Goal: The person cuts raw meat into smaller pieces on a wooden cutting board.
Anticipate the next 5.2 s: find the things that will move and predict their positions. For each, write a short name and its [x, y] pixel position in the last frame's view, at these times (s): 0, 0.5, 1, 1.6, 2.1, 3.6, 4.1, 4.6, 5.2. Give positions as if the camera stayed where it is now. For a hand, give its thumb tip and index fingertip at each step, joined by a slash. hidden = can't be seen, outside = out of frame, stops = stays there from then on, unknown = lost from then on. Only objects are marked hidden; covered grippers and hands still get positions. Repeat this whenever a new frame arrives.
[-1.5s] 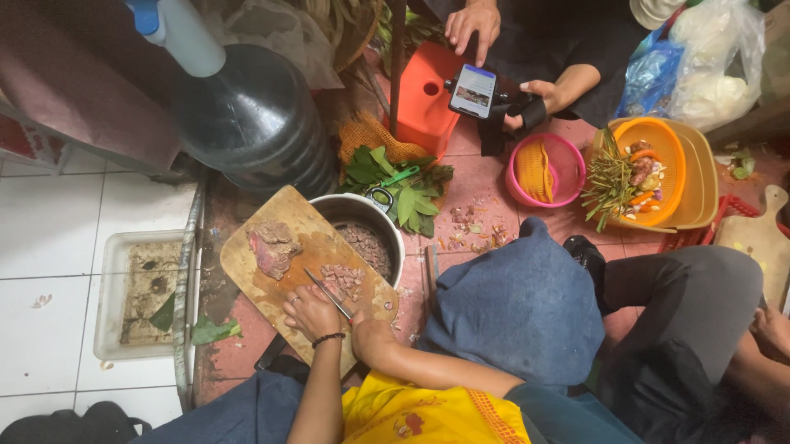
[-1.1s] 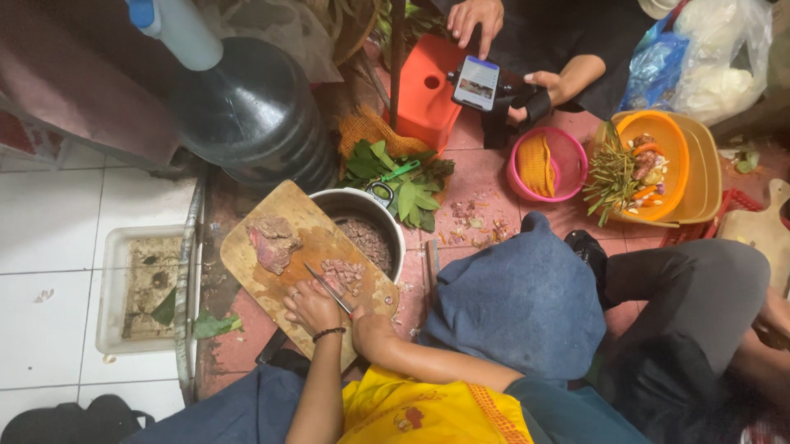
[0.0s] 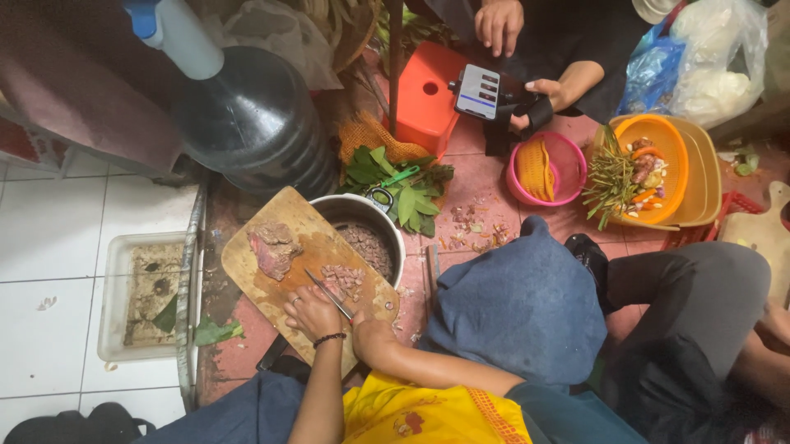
red-handled knife: [333, 298] [333, 301] [334, 301] [338, 301] [341, 300] [334, 281] [358, 157] [362, 263] [357, 277]
left hand: [316, 287]/[310, 294] [316, 288]/[309, 294] [317, 287]/[311, 295] [320, 288]/[314, 294] [323, 288]/[315, 294] [326, 286]/[319, 291] [329, 280]/[322, 283] [324, 276]/[318, 276] [340, 272]/[327, 260]
right hand: [362, 329]/[364, 322] [360, 332]/[363, 325] [361, 332]/[364, 324] [364, 331]/[368, 321] [368, 334]/[372, 320] [363, 318]/[370, 307] [373, 235]/[395, 215] [392, 287]/[396, 281] [385, 296]/[387, 288]

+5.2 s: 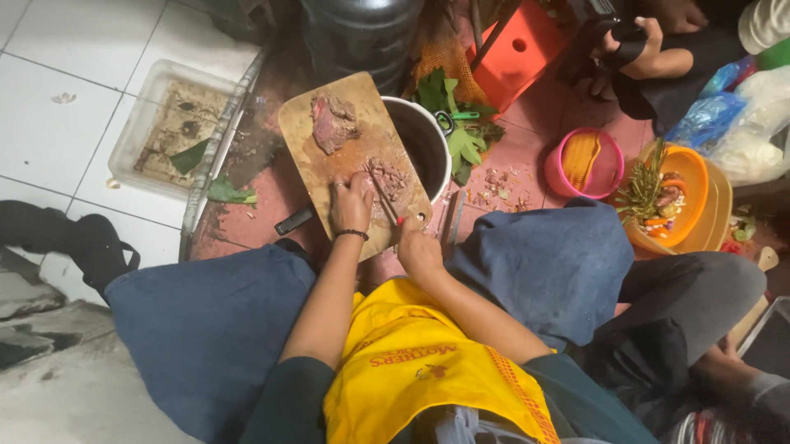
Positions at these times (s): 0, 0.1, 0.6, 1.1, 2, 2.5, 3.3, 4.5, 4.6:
left hand: [373, 194]/[366, 177] [368, 185]/[358, 174] [365, 180]/[353, 172] [357, 177]/[355, 171] [372, 192]/[363, 187] [373, 190]/[364, 185] [368, 188]/[364, 179] [367, 192]/[364, 188] [361, 188]/[354, 185]
right hand: [407, 232]/[410, 226] [405, 232]/[407, 225] [401, 231]/[406, 227] [403, 236]/[406, 235] [398, 219]/[402, 219] [405, 229]/[409, 229] [398, 226]/[402, 211] [392, 217]/[396, 215] [396, 232]/[398, 229]

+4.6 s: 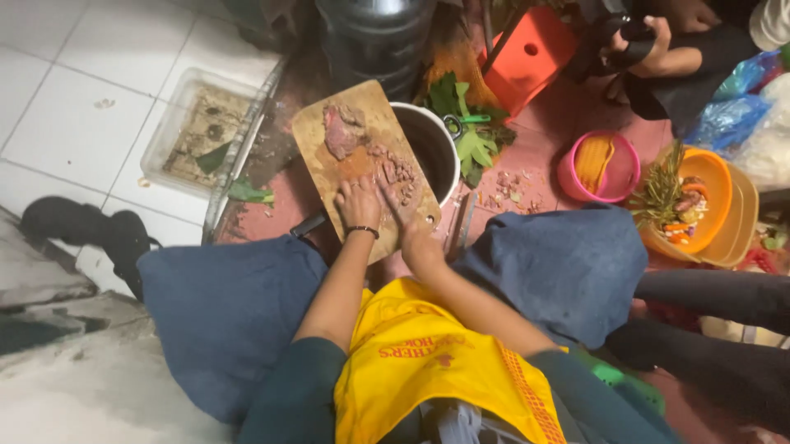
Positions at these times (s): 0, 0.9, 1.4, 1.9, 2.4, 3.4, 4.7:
red-handled knife: [394, 203] [396, 191] [403, 188] [396, 201] [394, 198] [385, 187] [396, 209]
left hand: [374, 185]/[367, 182] [303, 157]/[295, 161] [375, 191]/[365, 170] [378, 192]/[375, 181] [373, 185]/[369, 177] [372, 178]/[369, 177] [377, 188]/[369, 184]
right hand: [408, 228]/[410, 226] [414, 219]/[421, 219] [429, 223]/[432, 213] [421, 235]/[422, 229] [419, 227]/[417, 221] [405, 217]/[408, 211] [412, 242]/[417, 232]

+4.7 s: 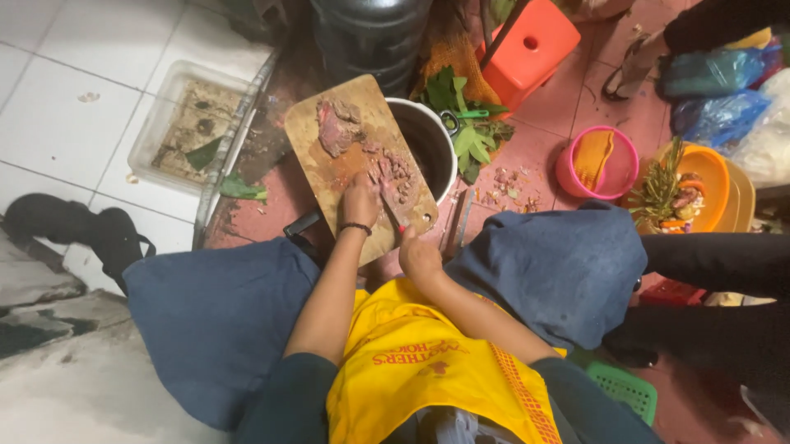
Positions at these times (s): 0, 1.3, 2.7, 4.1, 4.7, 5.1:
red-handled knife: [394, 208] [399, 210] [391, 190] [384, 187] [388, 189] [392, 205]
left hand: [375, 187]/[367, 182] [384, 199]/[387, 187] [371, 180]/[368, 171] [368, 176]/[356, 164] [371, 169]/[368, 166] [370, 168]/[368, 169]
right hand: [410, 242]/[415, 232] [407, 240]/[412, 231] [410, 221]/[415, 220] [402, 218]/[406, 218] [405, 223]/[408, 214] [406, 232]/[409, 233]

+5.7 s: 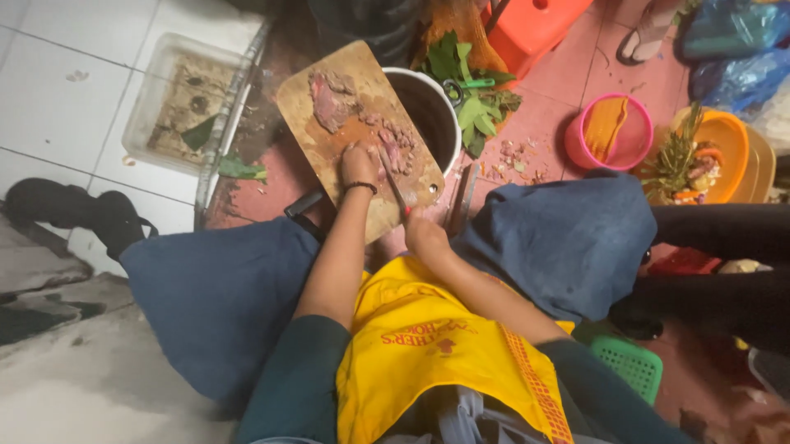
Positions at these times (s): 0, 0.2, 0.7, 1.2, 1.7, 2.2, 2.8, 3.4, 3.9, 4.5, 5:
red-handled knife: [395, 186] [391, 169] [399, 192] [396, 182] [398, 181] [399, 177] [415, 168] [416, 173] [412, 177] [407, 179] [407, 182]
small slab of raw meat: [375, 157] [379, 163] [362, 153] [371, 178] [372, 179] [360, 164] [354, 162] [336, 155] stops
strips of raw meat: [394, 152] [394, 152] [394, 152] [394, 152] [394, 152] [394, 152] [389, 157] [379, 157] [380, 160] [383, 171] [385, 169]
left hand: [372, 147]/[367, 148] [379, 163]/[373, 157] [353, 148]/[349, 143] [360, 174]/[361, 165] [359, 173]/[370, 163] [361, 167]/[350, 157] [388, 172]/[387, 158] [372, 168]/[376, 156] [383, 173]/[377, 152] stops
right hand: [413, 219]/[419, 212] [404, 197]/[408, 193] [419, 222]/[424, 220] [408, 218]/[422, 214] [412, 214]/[422, 215] [418, 208]/[426, 208] [427, 205]/[441, 203] [429, 208]/[441, 206] [427, 210]/[438, 211] stops

